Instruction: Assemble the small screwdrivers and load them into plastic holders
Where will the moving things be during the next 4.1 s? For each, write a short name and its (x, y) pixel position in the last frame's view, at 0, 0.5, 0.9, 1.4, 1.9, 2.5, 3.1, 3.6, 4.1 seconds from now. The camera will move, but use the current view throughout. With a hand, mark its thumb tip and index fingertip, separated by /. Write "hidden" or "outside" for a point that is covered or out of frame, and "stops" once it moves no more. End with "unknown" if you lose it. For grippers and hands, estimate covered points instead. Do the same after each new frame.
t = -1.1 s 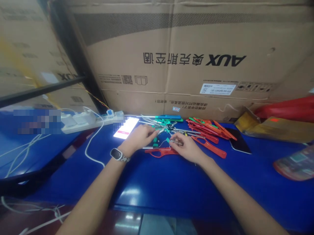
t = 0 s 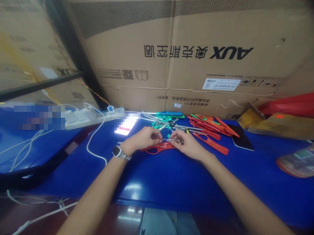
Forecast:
thin metal shaft with wire: (140, 142) (145, 142) (147, 132) hidden hidden (148, 134) (137, 138) hidden hidden
left hand: (162, 142)/(161, 142) (153, 148)/(155, 142) (153, 135)/(155, 134) (154, 126)/(157, 122) (153, 125)/(156, 125) (157, 134)/(158, 133) (167, 137)/(167, 138) (160, 139)/(162, 141) (159, 140)/(161, 142)
right hand: (171, 142)/(171, 140) (175, 137)/(174, 135) (176, 137)/(174, 136) (165, 135)/(166, 133) (163, 134)/(162, 135) (170, 142)/(172, 141) (169, 142)/(171, 138) (169, 146)/(167, 146) (167, 146)/(166, 146)

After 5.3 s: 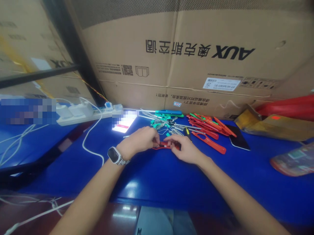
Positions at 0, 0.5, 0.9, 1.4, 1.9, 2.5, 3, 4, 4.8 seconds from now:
thin metal shaft with wire: (134, 136) (134, 136) (134, 136) (134, 136) (134, 136) hidden hidden (145, 132) (127, 139)
left hand: (156, 145)/(158, 146) (156, 145)/(158, 147) (156, 145)/(159, 148) (157, 146)/(160, 148) (156, 148)/(162, 145) (159, 124)/(159, 127) (151, 131)/(153, 131) (155, 133)/(155, 133) (157, 138)/(159, 136)
right hand: (172, 148)/(163, 143) (172, 149)/(161, 146) (171, 151)/(162, 149) (172, 151)/(164, 149) (167, 155)/(161, 150) (170, 156)/(163, 149) (174, 134)/(172, 135) (174, 138)/(172, 138) (169, 141)/(170, 142)

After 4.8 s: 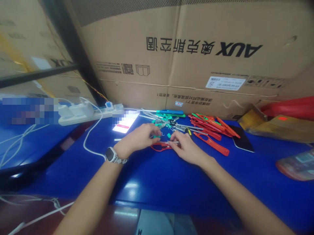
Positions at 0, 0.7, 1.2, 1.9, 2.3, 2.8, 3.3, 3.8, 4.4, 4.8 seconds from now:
red plastic holder shell: (163, 146) (164, 147) (165, 147) (167, 145) (168, 146) (175, 145) (168, 142) stops
thin metal shaft with wire: (128, 140) (127, 138) (127, 139) (127, 139) (128, 138) (131, 138) hidden hidden (143, 136) (144, 137)
left hand: (158, 139)/(160, 136) (165, 144)/(166, 144) (161, 142)/(164, 145) (162, 142)/(165, 145) (162, 146)/(166, 146) (172, 147)/(172, 146) (158, 127)/(156, 131) (154, 130)/(155, 131) (148, 137)/(153, 136) (150, 138)/(155, 136)
right hand: (170, 142)/(171, 143) (170, 141)/(171, 144) (170, 140)/(172, 144) (170, 140)/(174, 143) (173, 141)/(171, 143) (180, 136)/(179, 136) (181, 136)/(181, 137) (167, 129)/(165, 131) (165, 138)/(165, 138) (161, 137)/(161, 140)

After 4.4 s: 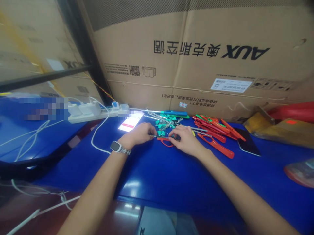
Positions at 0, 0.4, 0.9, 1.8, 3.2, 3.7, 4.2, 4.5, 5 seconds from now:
red plastic holder shell: (169, 140) (169, 140) (164, 140) (165, 141) (161, 142) (174, 140) stops
left hand: (152, 137)/(157, 136) (154, 138)/(159, 136) (153, 137)/(154, 137) (160, 136)/(160, 136) (161, 131)/(159, 137) stops
right hand: (169, 138)/(169, 139) (165, 137)/(165, 140) (163, 139)/(160, 138) (165, 140)/(162, 137) (160, 141)/(159, 140) (163, 140)/(162, 141) (163, 135)/(161, 136) (165, 133)/(162, 131) (164, 130)/(163, 135)

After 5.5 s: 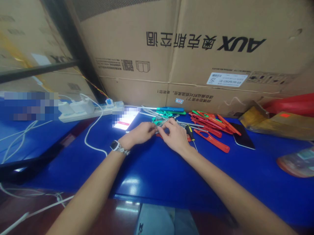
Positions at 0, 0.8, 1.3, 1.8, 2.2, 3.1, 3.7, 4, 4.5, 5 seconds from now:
left hand: (156, 130)/(155, 135) (160, 136)/(159, 134) (158, 136)/(160, 133) (158, 132)/(159, 132) (159, 132)/(160, 132) (158, 133)/(159, 133) (158, 132)/(158, 133) (158, 132)/(158, 132) (162, 133)/(160, 134) (163, 133)/(162, 135)
right hand: (158, 128)/(162, 131) (163, 128)/(164, 132) (162, 130)/(162, 133) (165, 126)/(164, 129) (166, 128)/(165, 131) (168, 130)/(165, 131) (169, 131)/(166, 132) (169, 131)/(164, 132) stops

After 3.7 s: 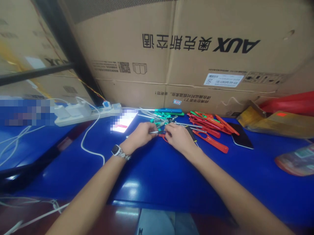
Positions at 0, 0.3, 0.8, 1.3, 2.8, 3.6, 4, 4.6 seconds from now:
red plastic holder shell: (166, 138) (166, 138) (166, 138) (165, 139) (166, 141) (166, 139) (166, 140) (172, 140)
left hand: (156, 134)/(156, 135) (156, 134)/(157, 134) (161, 135)/(159, 136) (161, 135)/(161, 136) (159, 136)/(161, 136) (156, 137)/(163, 139) (157, 139)/(162, 138) (155, 138)/(157, 141)
right hand: (168, 132)/(164, 134) (167, 133)/(163, 134) (164, 135)/(158, 128) (166, 135)/(164, 137) (165, 136)/(164, 138) (168, 140)/(163, 137) (167, 137)/(162, 137) (173, 136)/(169, 133)

